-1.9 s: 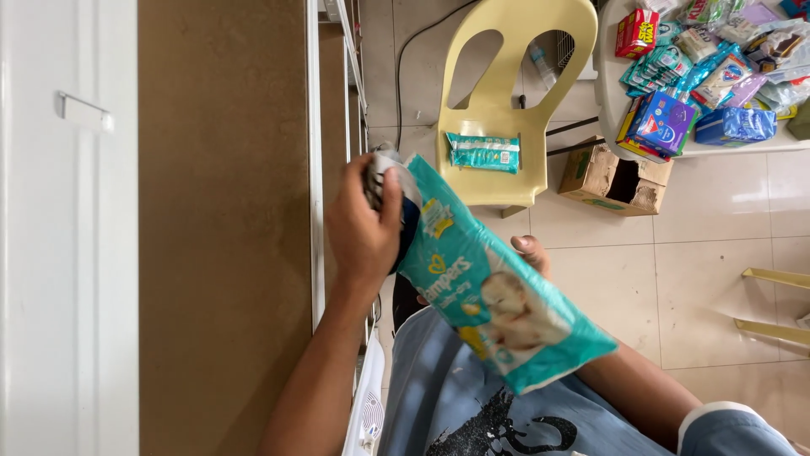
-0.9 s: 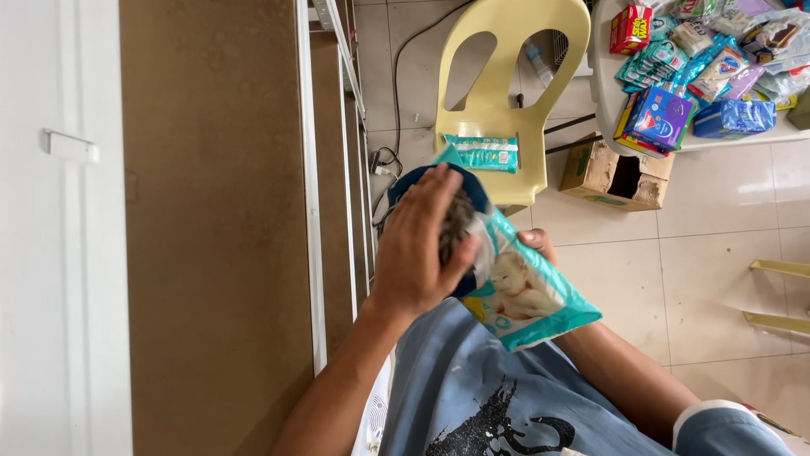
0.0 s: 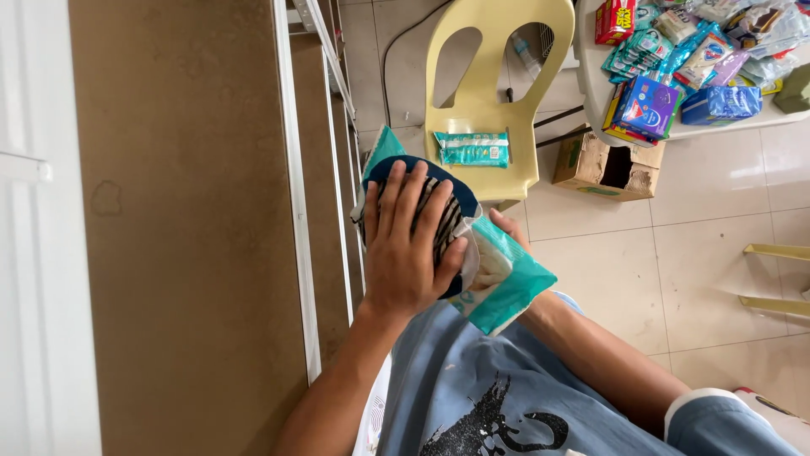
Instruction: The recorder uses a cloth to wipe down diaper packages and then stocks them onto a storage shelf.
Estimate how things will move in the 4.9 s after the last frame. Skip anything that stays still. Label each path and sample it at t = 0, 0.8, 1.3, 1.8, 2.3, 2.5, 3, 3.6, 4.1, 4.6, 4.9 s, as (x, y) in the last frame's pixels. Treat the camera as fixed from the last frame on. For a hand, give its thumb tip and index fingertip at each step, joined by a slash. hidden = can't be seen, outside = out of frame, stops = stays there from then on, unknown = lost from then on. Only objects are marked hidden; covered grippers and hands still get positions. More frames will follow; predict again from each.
striped cloth with navy edge: (420, 222) (460, 244) (448, 237) (459, 241) (463, 245) (451, 236) (445, 233) (432, 246) (461, 249) (457, 253) (457, 247)
teal Pampers diaper pack: (456, 234) (432, 220) (451, 197) (434, 218) (445, 205) (471, 187) (466, 200) (485, 232) (472, 250) (481, 243) (482, 234)
left hand: (474, 247)/(460, 190) (508, 275)/(504, 218) (497, 276)/(513, 235) (504, 274)/(516, 231) (511, 280)/(521, 239) (498, 287)/(510, 261) (493, 291)/(501, 253) (455, 243)/(443, 218) (509, 272)/(475, 218) (487, 265)/(467, 212) (470, 234)/(455, 197)
right hand: (501, 212)/(458, 216) (496, 239)/(469, 221) (519, 182)/(456, 195) (499, 202)/(448, 212) (533, 181)/(465, 193) (553, 172)/(485, 174) (549, 181)/(490, 180) (488, 245)/(476, 205) (468, 268)/(462, 242) (469, 259)/(465, 238) (470, 256)/(463, 228)

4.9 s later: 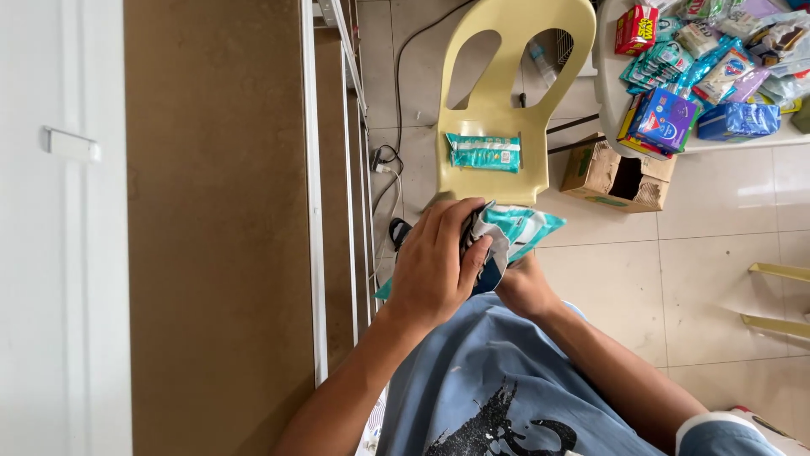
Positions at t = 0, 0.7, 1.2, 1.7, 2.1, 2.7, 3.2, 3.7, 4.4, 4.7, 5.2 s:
striped cloth with navy edge: (475, 250) (460, 267) (478, 299) (479, 247) (429, 228) (469, 250) (444, 232) (433, 218) (422, 223) (409, 225) (374, 231)
teal Pampers diaper pack: (496, 238) (515, 189) (492, 243) (483, 243) (457, 245) (459, 210) (458, 228) (483, 286) (480, 293) (487, 296) (485, 198)
left hand: (489, 238)/(475, 200) (480, 237)/(460, 225) (487, 266)/(487, 252) (527, 288)/(527, 234) (475, 229)/(444, 176) (535, 285)/(516, 220) (501, 247)/(474, 189) (484, 241)/(466, 180) (478, 245)/(461, 182) (418, 203)/(406, 180) (364, 200)/(358, 187)
right hand: (482, 260)/(477, 231) (536, 190)/(516, 176) (509, 202)/(463, 213) (513, 207)/(467, 210) (508, 212)/(452, 221) (520, 194)/(468, 200) (504, 216)/(459, 209) (508, 228)/(469, 219) (495, 232)/(458, 239) (476, 236)/(427, 265) (574, 183)/(497, 187)

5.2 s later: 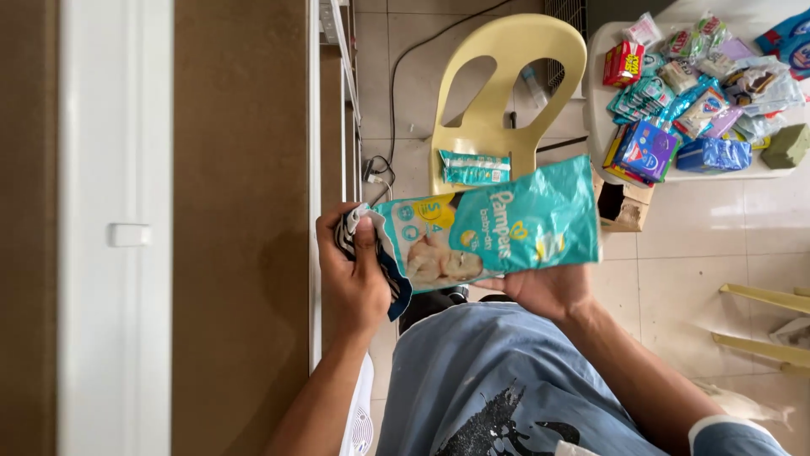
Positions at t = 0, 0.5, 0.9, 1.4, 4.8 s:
striped cloth with navy edge: (375, 257) (360, 239) (412, 262) (444, 276) hidden
teal Pampers diaper pack: (483, 228) (490, 185) (438, 233) (438, 217) hidden
left hand: (366, 226)/(360, 213) (342, 227)/(347, 204) (417, 227)/(394, 199) (497, 327)/(496, 275) unknown
right hand: (569, 217)/(493, 214) (523, 200)/(501, 171) (463, 217)/(446, 194) (459, 226)/(445, 245) unknown

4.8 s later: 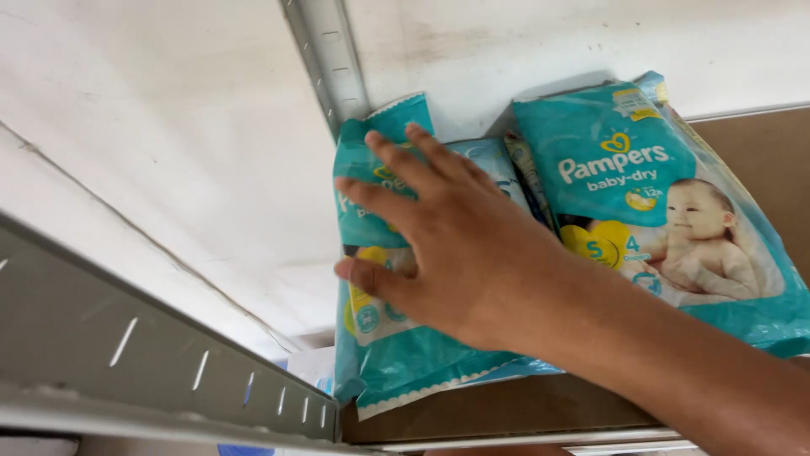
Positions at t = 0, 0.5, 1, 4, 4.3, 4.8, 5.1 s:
teal Pampers diaper pack: (405, 260) (383, 260) (421, 249) hidden hidden hidden hidden
right hand: (352, 258)/(360, 171) (313, 277)/(330, 176) (438, 265)/(461, 153) unknown

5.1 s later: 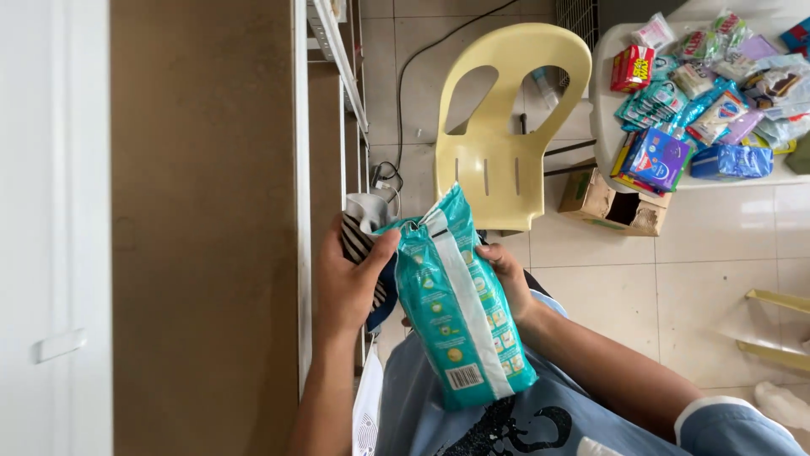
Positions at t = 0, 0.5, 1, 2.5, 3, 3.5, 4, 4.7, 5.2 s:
striped cloth with navy edge: (366, 247) (360, 257) (390, 264) (417, 276) (383, 262) (379, 267) (440, 282) (432, 278) (411, 264)
teal Pampers diaper pack: (461, 304) (456, 316) (473, 303) (476, 306) (465, 308) (473, 302) (472, 303) (480, 321) (467, 335)
left hand: (384, 233)/(371, 219) (387, 248)/(378, 236) (395, 275)/(393, 237) (456, 288)/(430, 233) (399, 245)/(392, 221) (390, 269)/(378, 229) (473, 316)/(466, 249) (459, 307)/(456, 244) (424, 262)/(413, 219)
right hand: (483, 250)/(435, 257) (476, 277)/(432, 276) (497, 258)/(458, 255) (515, 256)/(451, 252) (487, 274)/(426, 268) (494, 274)/(442, 268) (487, 266)/(451, 250) (485, 273)/(453, 266) (487, 265)/(425, 268)

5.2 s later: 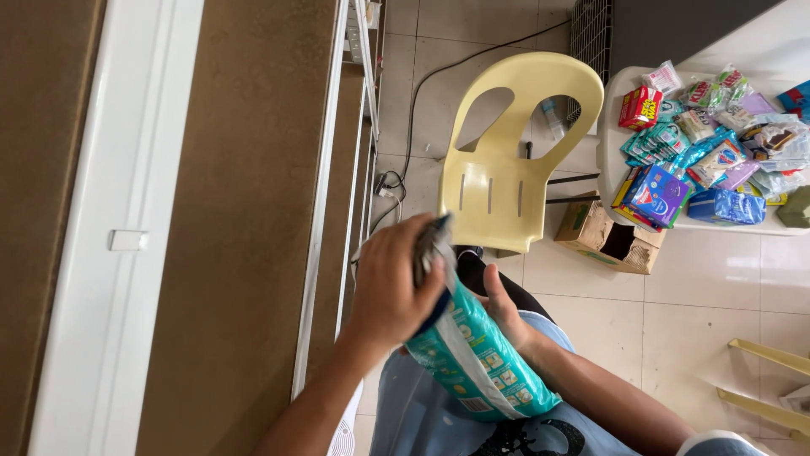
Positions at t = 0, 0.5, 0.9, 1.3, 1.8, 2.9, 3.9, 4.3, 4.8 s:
striped cloth with navy edge: (430, 263) (358, 236) (456, 284) (451, 277) (445, 275) (451, 279) (389, 276) (530, 349) (485, 322)
teal Pampers diaper pack: (471, 345) (456, 310) (465, 296) (470, 295) (476, 298) (498, 293) (555, 324) (546, 312) (491, 293)
left hand: (444, 263)/(436, 220) (369, 219)/(361, 201) (500, 341)/(504, 275) (493, 337)/(495, 266) (489, 330)/(490, 260) (484, 325)/(487, 258) (372, 348)/(394, 311) (516, 386)/(542, 361) (524, 383)/(523, 305)
right hand: (498, 276)/(434, 275) (493, 294)/(441, 298) (489, 296)/(461, 272) (498, 293)/(459, 277) (501, 292)/(465, 275) (518, 286)/(490, 269) (626, 315)/(581, 282) (592, 298)/(545, 269) (539, 270)/(472, 266)

